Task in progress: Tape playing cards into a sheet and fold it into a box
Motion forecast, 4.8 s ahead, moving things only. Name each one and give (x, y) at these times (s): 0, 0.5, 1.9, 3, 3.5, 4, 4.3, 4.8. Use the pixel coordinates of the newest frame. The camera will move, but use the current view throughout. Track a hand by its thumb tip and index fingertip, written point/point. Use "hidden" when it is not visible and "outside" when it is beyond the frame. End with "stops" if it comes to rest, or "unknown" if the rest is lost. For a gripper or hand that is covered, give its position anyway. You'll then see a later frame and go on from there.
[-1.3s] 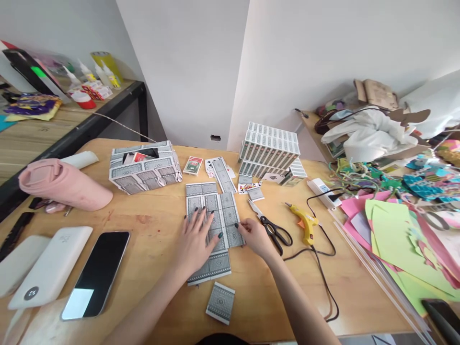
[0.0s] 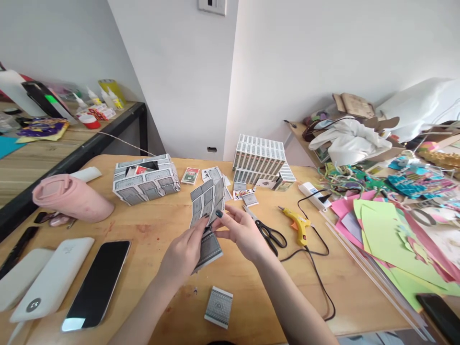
sheet of taped playing cards: (208, 213) (213, 211) (207, 218) (210, 232) (211, 233) (210, 233) stops
left hand: (197, 237)/(209, 217) (208, 237)/(219, 222) (188, 240)/(185, 232) (214, 223)/(213, 207) (211, 223)/(215, 208) (206, 220)/(208, 204) (185, 207)/(181, 204) (192, 217)/(181, 220)
right hand: (219, 213)/(215, 207) (218, 243)/(216, 246) (224, 218)/(223, 217) unknown

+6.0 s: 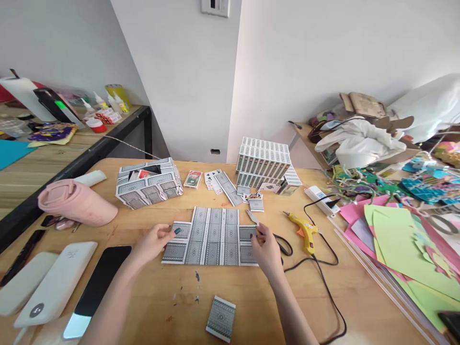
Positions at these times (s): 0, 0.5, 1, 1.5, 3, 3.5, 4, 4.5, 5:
left hand: (175, 231)/(170, 229) (175, 228)/(178, 228) (176, 226)/(181, 226) (187, 229)/(191, 226) (188, 219)/(195, 221) (194, 222)/(201, 222) (203, 222)/(204, 225) (198, 220)/(203, 210) (201, 252)/(207, 262)
right hand: (255, 236)/(258, 224) (244, 226)/(245, 213) (237, 227)/(233, 222) (238, 241)/(224, 232) (235, 221)/(230, 216) (231, 219)/(228, 224) (229, 219)/(229, 226) (236, 212)/(234, 210) (251, 215)/(251, 210)

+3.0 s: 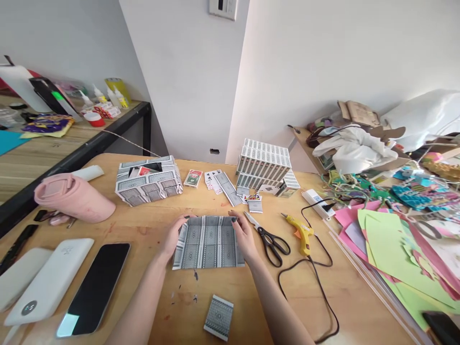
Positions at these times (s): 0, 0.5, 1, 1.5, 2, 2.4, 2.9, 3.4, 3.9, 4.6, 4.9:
sheet of taped playing cards: (210, 242) (210, 245) (210, 245) (215, 245) (218, 234) (223, 249) (223, 249) (223, 249) (223, 249) (199, 226) (198, 225)
small folded gray card piece: (218, 317) (218, 317) (218, 317) (218, 317) (218, 317) (218, 317) (218, 317) (218, 317) (218, 317) (218, 317) (215, 304)
left hand: (188, 218)/(195, 220) (195, 222)/(201, 221) (204, 221)/(204, 224) (199, 219)/(203, 210) (207, 250)/(213, 260) (216, 240)/(234, 235) (211, 238)/(225, 235) unknown
right hand: (235, 222)/(230, 217) (231, 220)/(228, 224) (229, 219)/(228, 226) (236, 212)/(234, 211) (251, 215)/(250, 211) (239, 204)/(234, 204) (233, 209)/(229, 205) (256, 218)/(252, 217) (258, 230)/(258, 227) (231, 249)/(234, 240) (220, 322)/(219, 287)

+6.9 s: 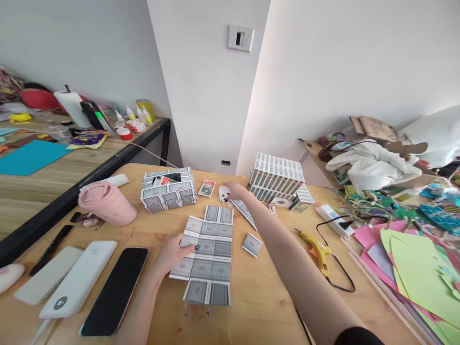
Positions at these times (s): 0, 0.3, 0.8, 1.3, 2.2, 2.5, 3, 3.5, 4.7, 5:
sheet of taped playing cards: (208, 255) (208, 274) (209, 269) (222, 270) (221, 266) (220, 268) (218, 257) (219, 248) (220, 255) (219, 255)
six of clubs playing card: hidden hidden hidden hidden (245, 219) (254, 220) (250, 225) (247, 226) (246, 233) (244, 233)
three of clubs playing card: (224, 194) (223, 202) (221, 196) (189, 221) (183, 224) stops
left hand: (194, 246)/(193, 242) (192, 260)/(191, 257) (191, 259)/(189, 257) (205, 255)/(200, 257) (224, 238)/(220, 225) (232, 220)/(227, 212) (215, 206)/(211, 214) (209, 204)/(211, 212) (224, 210)/(222, 213) (224, 210)/(222, 213)
right hand: (228, 200)/(224, 187) (228, 210)/(226, 195) (228, 198)/(224, 194) (198, 211)/(189, 207) (249, 221)/(252, 218) (256, 220)/(256, 220) (255, 222)/(256, 219) (251, 222)/(252, 219) (245, 231)/(249, 227) (245, 232)/(248, 227)

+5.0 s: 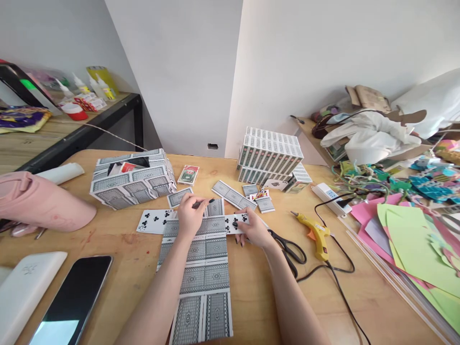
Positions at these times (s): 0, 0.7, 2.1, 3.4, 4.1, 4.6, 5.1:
sheet of taped playing cards: (201, 259) (201, 259) (201, 260) (201, 260) (202, 261) (202, 262) (201, 273)
six of clubs playing card: (234, 223) (232, 222) (227, 221) (221, 219) (228, 224) stops
right hand: (235, 222)/(238, 216) (232, 221)/(235, 216) (228, 221)/(230, 216) (221, 217)/(223, 211) (241, 224)/(238, 217) (215, 239)/(214, 229) (149, 225)/(151, 220)

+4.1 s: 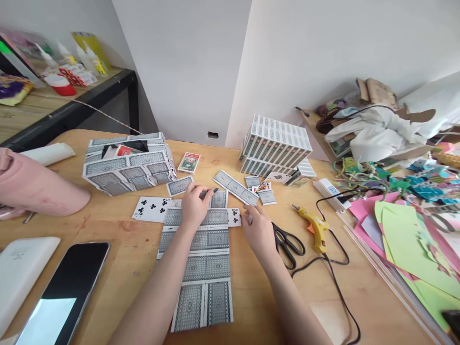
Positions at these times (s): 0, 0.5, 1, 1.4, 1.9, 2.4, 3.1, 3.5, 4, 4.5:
sheet of taped playing cards: (203, 251) (202, 252) (201, 262) (200, 263) (202, 252) (202, 252) (202, 251) (199, 250) (200, 248) (200, 246)
five of clubs playing card: hidden hidden (139, 210) (142, 208) (177, 192) (236, 200) (247, 232) (244, 234) (240, 234) (240, 231)
left hand: (213, 190)/(211, 193) (210, 190)/(210, 189) (210, 190)/(211, 190) (210, 190)/(211, 190) (207, 188)/(213, 191) (211, 190)/(210, 191) (206, 185)/(204, 189) (197, 182)/(196, 188) (196, 183)/(196, 187) (201, 183)/(199, 188)
right hand: (243, 216)/(240, 208) (217, 230)/(215, 219) (148, 213)/(150, 208) (146, 209)/(150, 197) (181, 194)/(185, 194) (245, 196)/(243, 199) (248, 223)/(243, 220) (243, 224)/(238, 224) (234, 224)/(239, 225) (238, 226)/(236, 229)

